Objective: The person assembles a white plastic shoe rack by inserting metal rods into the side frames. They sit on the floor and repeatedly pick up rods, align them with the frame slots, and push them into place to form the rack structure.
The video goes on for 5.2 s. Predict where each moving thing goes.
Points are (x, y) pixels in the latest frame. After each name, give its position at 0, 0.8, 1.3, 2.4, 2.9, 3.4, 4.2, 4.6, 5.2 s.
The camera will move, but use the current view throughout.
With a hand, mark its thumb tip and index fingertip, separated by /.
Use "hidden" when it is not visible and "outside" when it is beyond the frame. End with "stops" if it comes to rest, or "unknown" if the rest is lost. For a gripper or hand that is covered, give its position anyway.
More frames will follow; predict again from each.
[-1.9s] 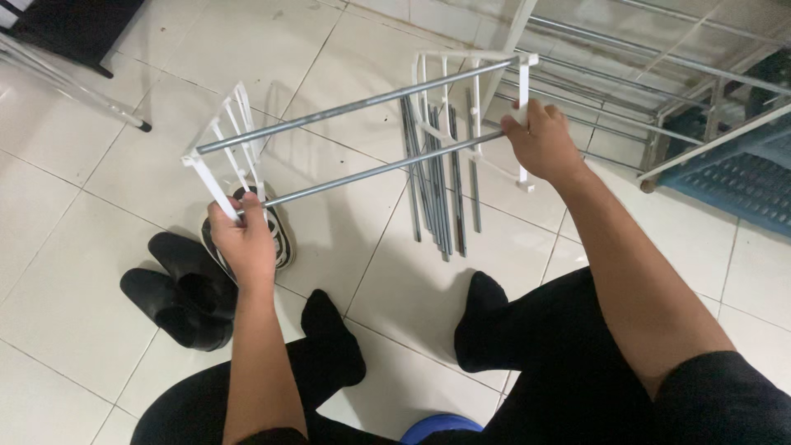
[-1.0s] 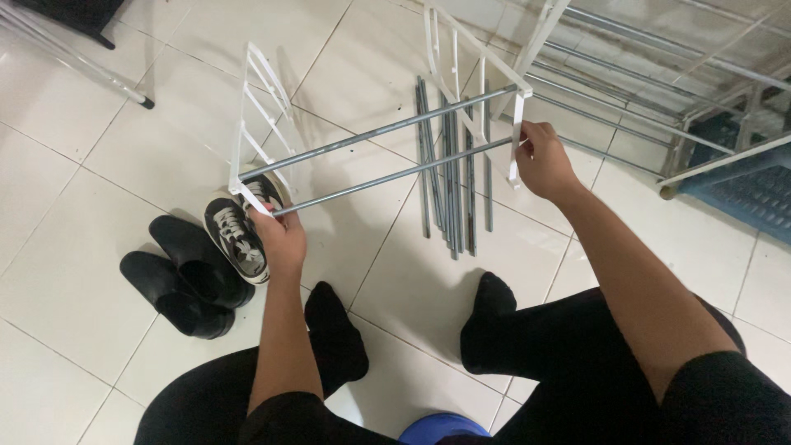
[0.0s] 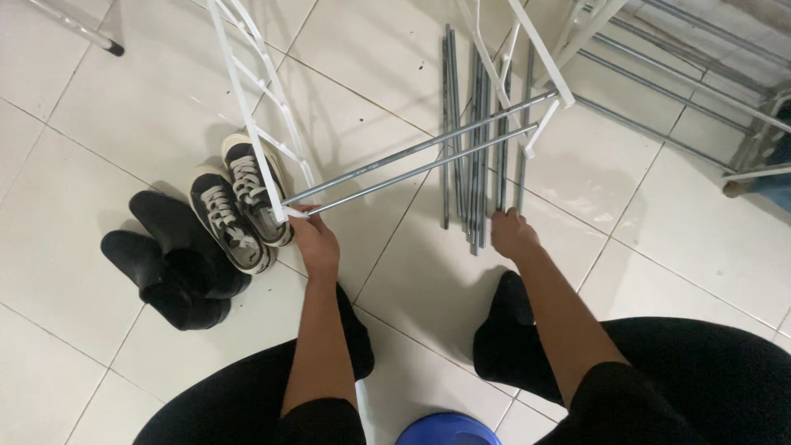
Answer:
white plastic shoe rack frame with metal rods: (418, 148) (462, 76) outside (401, 76) (368, 98) (371, 82) (414, 100) (377, 96) (394, 121)
grey metal rod: hidden (499, 177) (538, 143) outside outside (400, 154) (529, 222) (510, 235) (479, 230)
left hand: (315, 213)/(307, 209) (366, 185)/(363, 189) (285, 134)/(298, 134) (246, 259)/(107, 165) (218, 228)/(116, 175) (195, 235)/(99, 177) (301, 270)/(235, 206) (247, 279)/(184, 231) (222, 284)/(155, 233)
right hand: (494, 229)/(497, 221) (491, 234)/(513, 216) (565, 172)/(571, 178) (774, 8)/(713, 30) (729, 80)/(752, 54) (549, 178)/(586, 148) (408, 233)/(404, 204) (355, 257)/(372, 235) (308, 266)/(317, 238)

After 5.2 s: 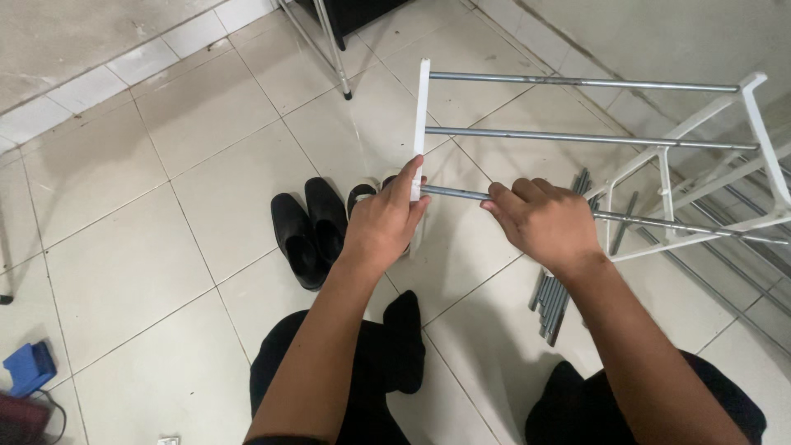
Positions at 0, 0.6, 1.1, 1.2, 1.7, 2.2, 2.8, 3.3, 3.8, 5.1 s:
white plastic shoe rack frame with metal rods: (578, 143) (567, 140) (577, 148) (578, 152) (558, 145) (562, 152) (563, 142) (574, 141) (568, 145) (573, 149)
grey metal rod: (606, 215) (592, 219) (599, 213) (602, 222) (577, 207) (575, 217) (604, 190) (603, 214) (590, 194) (580, 227)
left hand: (425, 201)/(415, 158) (418, 193)/(399, 168) (421, 201)/(401, 200) (425, 204)/(406, 202) (407, 188)/(387, 191) (403, 193)/(388, 193) (427, 194)/(403, 196) (427, 194)/(404, 197) (416, 187)/(396, 197) (413, 186)/(396, 182)
right hand: (486, 207)/(498, 194) (475, 206)/(491, 198) (479, 207)/(500, 213) (482, 205)/(507, 225) (488, 204)/(510, 194) (516, 216)/(530, 219) (524, 194)/(559, 193) (535, 197)/(557, 221) (514, 193)/(551, 193) (502, 204)/(526, 230)

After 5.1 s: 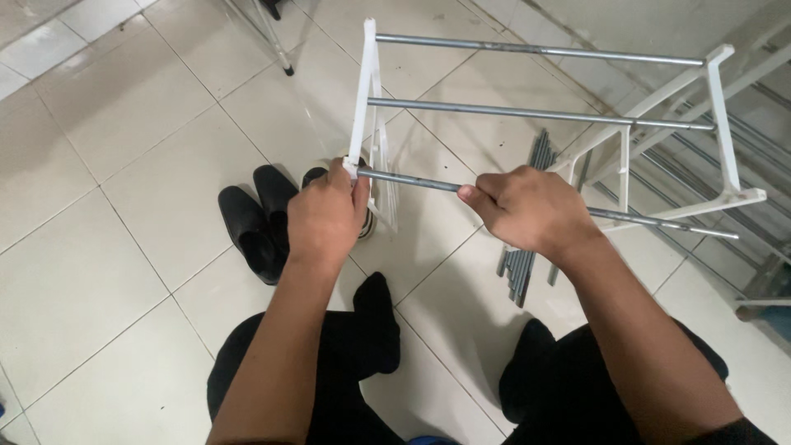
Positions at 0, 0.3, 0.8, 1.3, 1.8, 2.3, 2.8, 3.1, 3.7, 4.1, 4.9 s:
white plastic shoe rack frame with metal rods: (531, 120) (534, 119) (501, 103) (497, 102) (491, 101) (489, 101) (481, 105) (477, 103) (489, 112) (491, 98) (499, 107)
grey metal rod: (544, 204) (547, 190) (510, 157) (500, 150) (484, 152) (487, 144) (471, 162) (468, 163) (490, 176) (496, 154) (500, 161)
left hand: (365, 175)/(346, 172) (365, 170)/(341, 175) (342, 158)/(301, 163) (640, 182)/(728, 150) (672, 172)/(646, 161) (679, 167)/(621, 166) (660, 190)/(596, 200) (653, 194)/(594, 201) (647, 200)/(665, 177) (553, 167)/(546, 131) (383, 161)/(328, 164)
right hand: (462, 188)/(489, 211) (510, 195)/(540, 158) (687, 202)/(696, 155) (675, 181)/(676, 172) (675, 178)/(668, 163) (667, 189)/(665, 173) (673, 183)/(668, 172) (672, 185)/(670, 172) (691, 150)/(672, 161) (652, 138)/(678, 156) (661, 145)/(660, 161)

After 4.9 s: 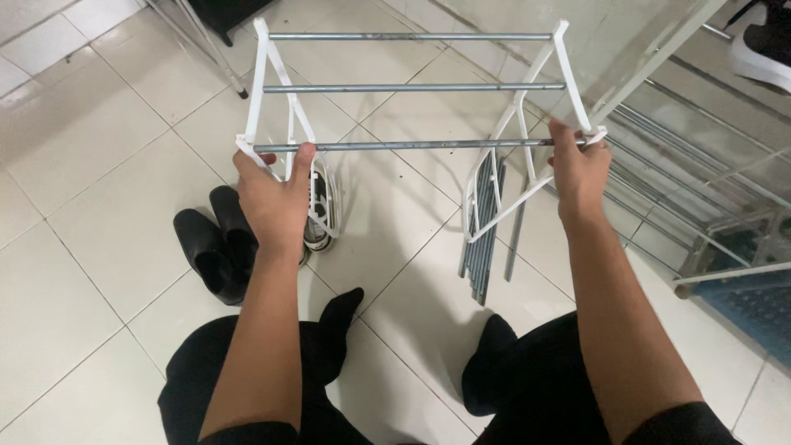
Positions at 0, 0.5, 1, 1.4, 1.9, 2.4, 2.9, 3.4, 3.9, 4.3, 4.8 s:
white plastic shoe rack frame with metal rods: (413, 96) (405, 93) (405, 89) (424, 77) (438, 76) (447, 58) (433, 128) (443, 161) (450, 175) (443, 177) (431, 159)
grey metal rod: (420, 145) (409, 142) (402, 140) (423, 136) (450, 144) (451, 141) (435, 196) (446, 207) (449, 219) (446, 203) (411, 149)
left hand: (312, 149)/(263, 156) (303, 143)/(257, 157) (296, 140)/(251, 152) (288, 131)/(253, 130) (336, 150)/(278, 156) (216, 125)/(269, 131) (270, 135)/(262, 167) (298, 146)/(285, 165) (224, 124)/(275, 136) (297, 141)/(296, 175) (292, 134)/(300, 157)
right hand: (557, 123)/(560, 138) (559, 123)/(560, 144) (572, 118)/(562, 138) (596, 107)/(590, 124) (617, 112)/(609, 124) (620, 113)/(623, 113) (563, 140)/(571, 109) (630, 117)/(626, 138) (637, 120)/(616, 131) (602, 128)/(592, 112) (576, 149)/(575, 154)

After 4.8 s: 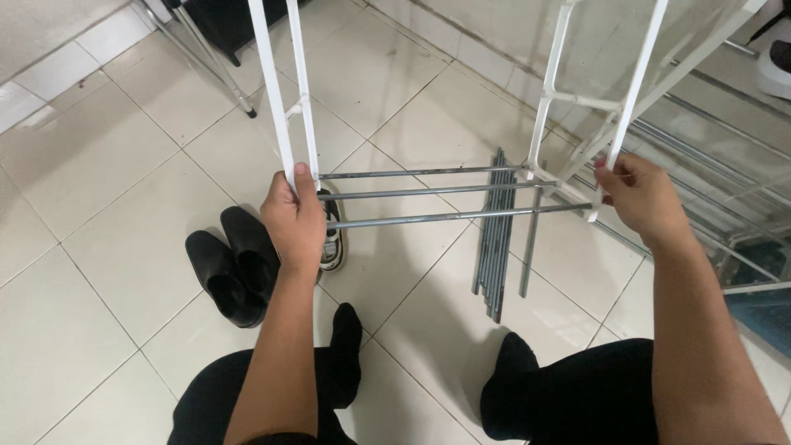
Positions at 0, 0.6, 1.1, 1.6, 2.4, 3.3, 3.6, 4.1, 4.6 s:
white plastic shoe rack frame with metal rods: (445, 183) (470, 180) (452, 207) (447, 208) (447, 211) stops
grey metal rod: (423, 172) (463, 148) (448, 179) (448, 180) (448, 187) stops
grey metal rod: (533, 230) (533, 230) (533, 230) (533, 230) (532, 229) (570, 245) (723, 296) (425, 246) (447, 273)
left hand: (301, 166)/(310, 187) (355, 204)/(343, 195) (363, 227)/(357, 228) (366, 236)/(362, 237) (408, 266)/(390, 255) (487, 281)/(476, 261) (500, 290)/(490, 268) (445, 248)/(435, 240) (381, 249)/(356, 238)
right hand: (597, 169)/(596, 173) (594, 203)/(601, 196) (546, 237)/(555, 231) (539, 245)/(541, 246) (510, 297)/(516, 296) (534, 331)/(543, 325) (550, 314)/(557, 306) (495, 316)/(498, 312) (529, 307)/(528, 304)

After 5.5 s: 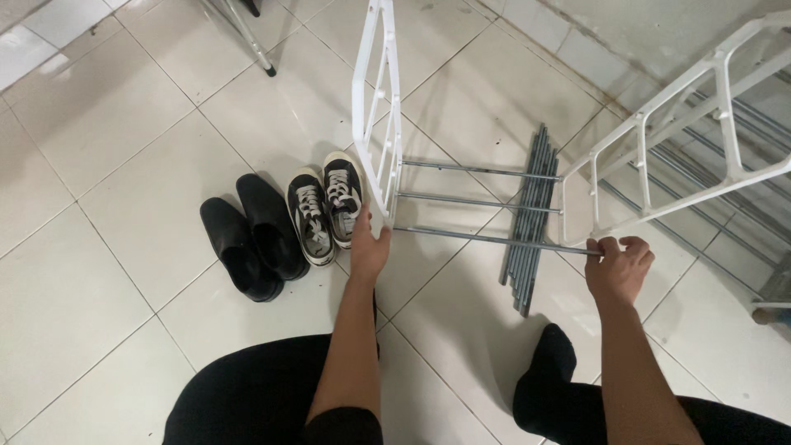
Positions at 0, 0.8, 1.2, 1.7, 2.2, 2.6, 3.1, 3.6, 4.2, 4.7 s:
white plastic shoe rack frame with metal rods: (476, 200) (488, 225) (491, 231) (484, 244) (491, 235) (490, 236) (492, 236) (490, 239) (488, 252) (491, 259)
grey metal rod: (480, 171) (484, 205) (487, 211) (478, 225) (480, 222) (480, 221) (483, 224) (479, 225) (481, 232) (483, 238)
grey metal rod: (497, 240) (530, 220) (540, 199) (488, 256) (519, 258) (521, 262) (519, 254) (515, 247) (501, 262) (507, 267)
left hand: (387, 227)/(364, 202) (402, 223)/(398, 207) (398, 234)/(395, 218) (390, 248)/(384, 237) (400, 250)/(398, 237) (402, 246)/(395, 236) (400, 246)/(386, 219) (394, 241)/(387, 230) (386, 238)/(382, 236) (393, 240)/(389, 227)
right hand: (592, 244)/(600, 248) (617, 255)/(617, 254) (592, 273)/(597, 278) (568, 273)/(585, 274) (437, 257)/(444, 242) (440, 258)/(457, 257) (433, 249)/(440, 241) (423, 239)/(436, 239) (409, 244)/(421, 239) (415, 239)/(429, 254)

